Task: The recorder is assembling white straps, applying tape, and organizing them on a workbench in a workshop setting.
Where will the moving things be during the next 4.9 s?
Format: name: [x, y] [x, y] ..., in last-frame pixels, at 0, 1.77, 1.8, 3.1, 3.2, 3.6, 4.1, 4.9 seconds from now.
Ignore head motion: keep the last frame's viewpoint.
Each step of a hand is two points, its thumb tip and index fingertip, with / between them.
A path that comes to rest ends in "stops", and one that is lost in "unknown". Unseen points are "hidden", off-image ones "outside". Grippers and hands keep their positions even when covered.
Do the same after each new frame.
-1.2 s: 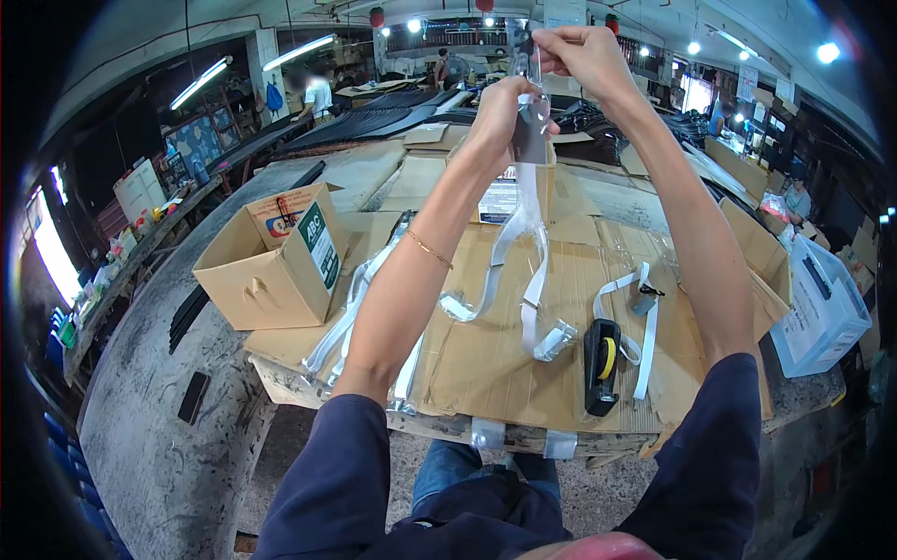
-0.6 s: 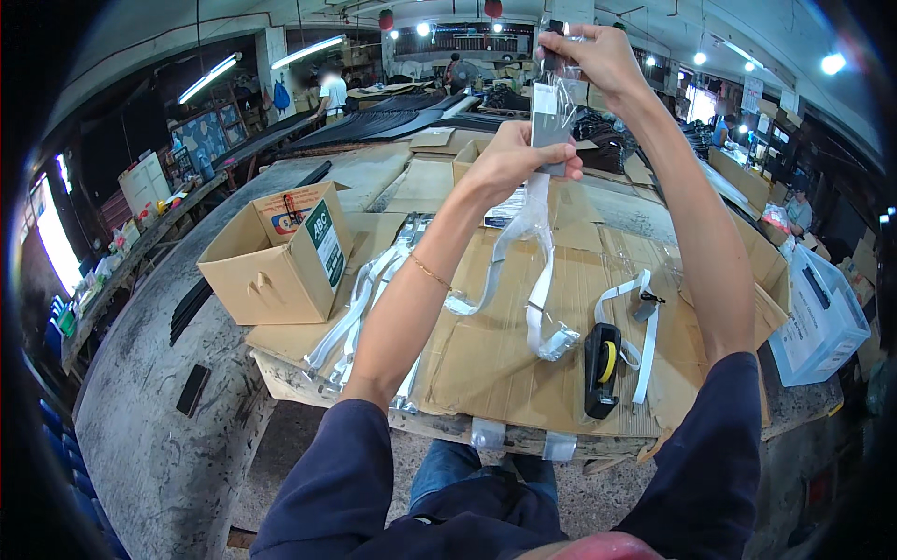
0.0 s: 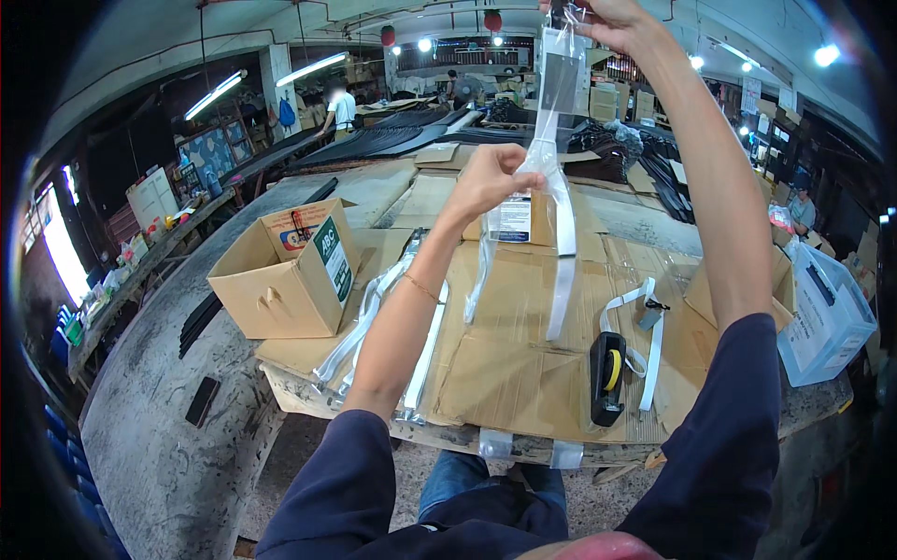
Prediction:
white Y-shaped suspender strap: [542, 157] [527, 122] [524, 119] [522, 133] [509, 138] [501, 144] [509, 226] [516, 175]
clear plastic sleeve: [559, 77] [528, 72] [525, 72] [515, 107] [506, 109] [493, 157] [503, 151] [519, 143]
left hand: [543, 180]/[539, 169] [541, 69]/[545, 74] [537, 68]/[542, 73] [540, 126]/[538, 116] [531, 152]/[529, 138] [489, 130]/[501, 96] [450, 77]/[447, 60] [526, 198]/[539, 138]
right hand: outside [539, 148]/[533, 155] [541, 154]/[534, 162] [546, 158]/[537, 141] [541, 164]/[533, 148] [532, 299]/[519, 287] [544, 337]/[533, 325] [578, 102]/[528, 126]

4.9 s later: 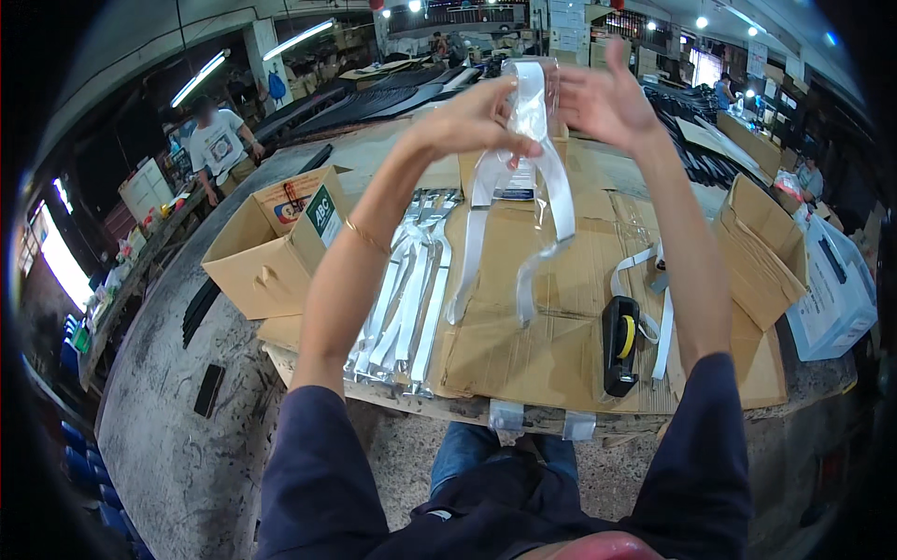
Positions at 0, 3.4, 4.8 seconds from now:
white Y-shaped suspender strap: [648, 256] [648, 256] [595, 96]
left hand: [542, 151]/[555, 86] [191, 334]/[204, 295] outside
right hand: [597, 50]/[541, 74] [745, 287]/[738, 275] [597, 79]/[591, 79]

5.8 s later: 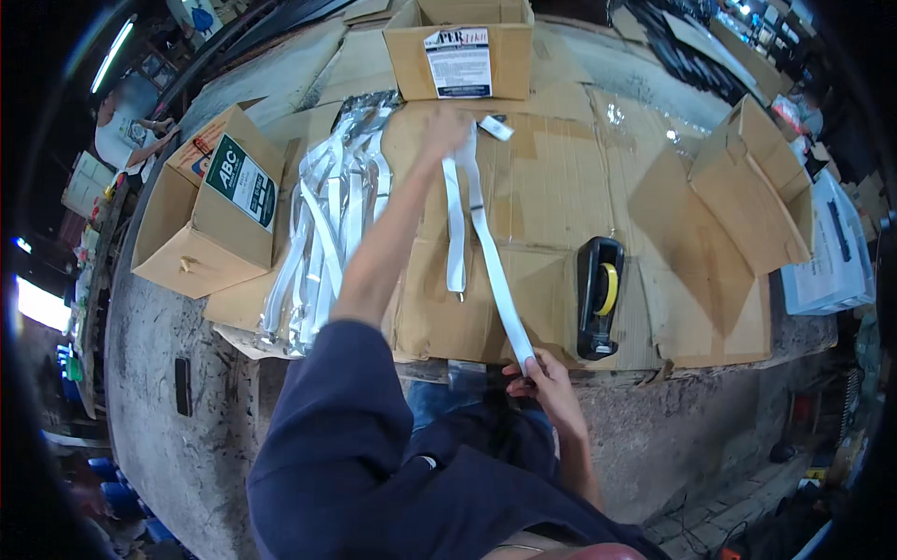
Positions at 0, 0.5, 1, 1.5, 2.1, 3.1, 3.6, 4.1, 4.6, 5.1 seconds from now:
white Y-shaped suspender strap: [467, 165] [493, 151] [502, 258] [502, 258] [502, 258] [502, 258] [502, 258] [502, 258] [502, 258] [459, 175]
clear plastic sleeve: hidden hidden [461, 377] [462, 379] [468, 377] [461, 397] [457, 409] [434, 395] [429, 339] [418, 357]
left hand: [456, 116]/[438, 110] [431, 316]/[421, 310] [414, 378]/[409, 375] [428, 381]/[429, 380] [441, 369]/[438, 359] [448, 366]/[436, 349] [427, 390]/[437, 384] [404, 382]/[404, 369] [417, 324]/[418, 317] [416, 342]/[417, 339]
right hand: [523, 360]/[512, 353] [532, 336]/[528, 331] [487, 394]/[477, 383] [479, 391]/[477, 385] [485, 376]/[487, 371] unknown

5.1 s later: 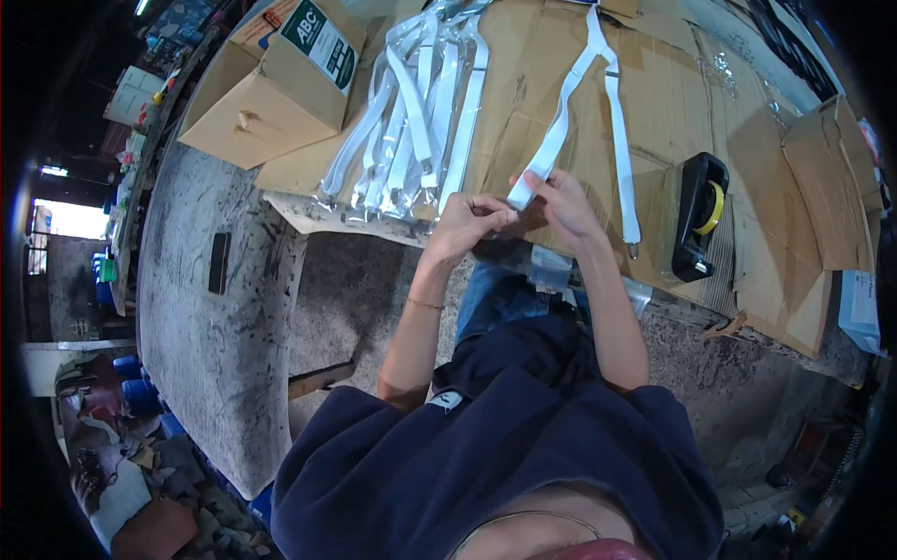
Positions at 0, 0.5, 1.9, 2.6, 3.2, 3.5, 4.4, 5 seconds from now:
clear plastic sleeve: [507, 235] [513, 246] [524, 261] [525, 254] [526, 249] [525, 252] [515, 236] [495, 219]
left hand: [512, 216]/[512, 214] [521, 230]/[521, 228] [529, 241]/[517, 236] [532, 237]/[523, 234] [535, 226]/[532, 227] [534, 229]/[533, 228] [538, 201]/[528, 174] [529, 178]/[518, 164]
right hand: [525, 177]/[516, 179] [520, 206]/[518, 201] [550, 191]/[545, 181] [544, 202]/[539, 189] [535, 209]/[533, 199] [536, 179]/[532, 181] [554, 148]/[546, 154] [547, 132]/[541, 133]

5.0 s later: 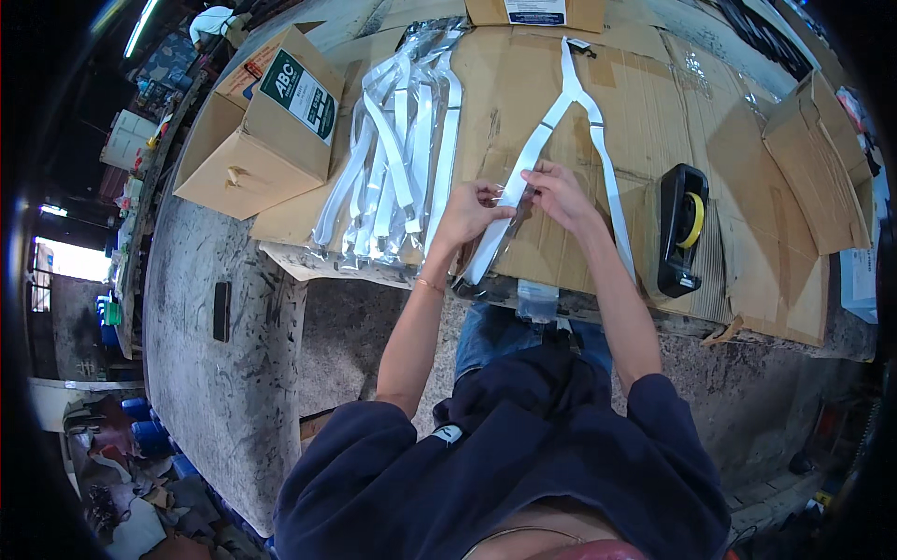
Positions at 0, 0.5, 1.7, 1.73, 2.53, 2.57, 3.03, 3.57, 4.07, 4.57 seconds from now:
white Y-shaped suspender strap: [569, 98] [565, 109] [550, 118] [549, 117] [544, 130] [543, 131] [537, 138] [547, 62] [556, 94] [579, 187]
clear plastic sleeve: [485, 255] [498, 237] [501, 237] [500, 236] [496, 246] [497, 246] [497, 246] [481, 196] [461, 177] [461, 177]
left hand: [515, 212]/[503, 199] [525, 180]/[517, 182] [538, 144]/[531, 151] [534, 145]/[528, 151] [537, 167]/[522, 157] [537, 166]/[522, 157] [538, 146]/[537, 151] [537, 50]/[534, 55] [535, 184]/[523, 168] [502, 317]/[499, 317]
right hand: [528, 165]/[523, 166] [533, 138]/[527, 137] [544, 123]/[537, 127] [544, 125]/[537, 131] [546, 121]/[544, 125] [546, 123]/[543, 126] [546, 137]/[537, 132] [608, 295]/[598, 298] [614, 276]/[624, 286] [554, 319]/[551, 307]

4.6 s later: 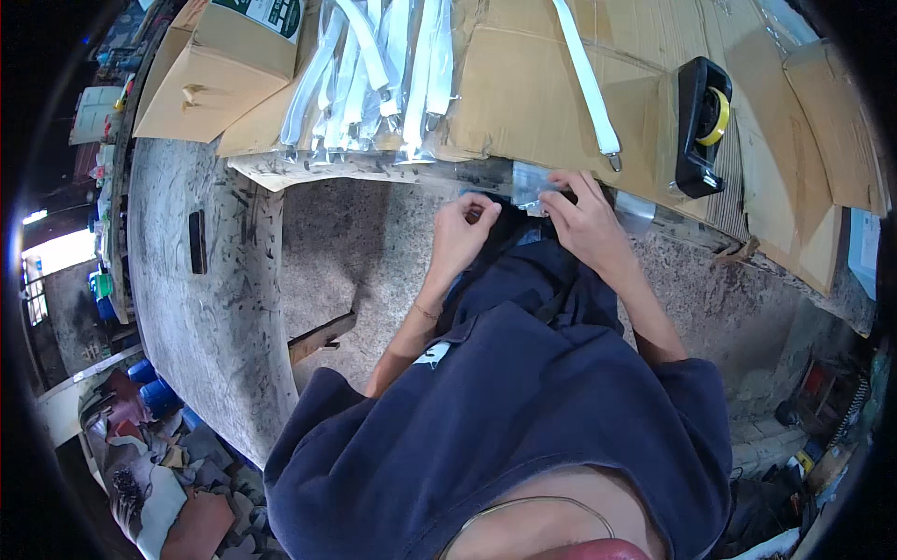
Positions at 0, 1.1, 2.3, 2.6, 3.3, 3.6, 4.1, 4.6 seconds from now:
white Y-shaped suspender strap: [582, 63] [582, 63] [570, 46] [574, 39] [565, 36] outside outside outside
clear plastic sleeve: [535, 192] [663, 250] [596, 229] [602, 223] [598, 203] [596, 200] [596, 170] [590, 121]
left hand: [495, 208]/[491, 209] [604, 209]/[619, 178] [570, 169]/[575, 165] [586, 172]/[582, 168] [596, 158]/[593, 154] [594, 156]/[594, 154] [593, 127]/[584, 117] [584, 54]/[556, 50]
right hand: [555, 209]/[551, 196] [693, 262]/[711, 223] [605, 147]/[611, 137] [620, 109]/[612, 97] [599, 132]/[596, 126] [586, 105]/[585, 111] [578, 48]/[577, 52] [572, 13]/[571, 17]

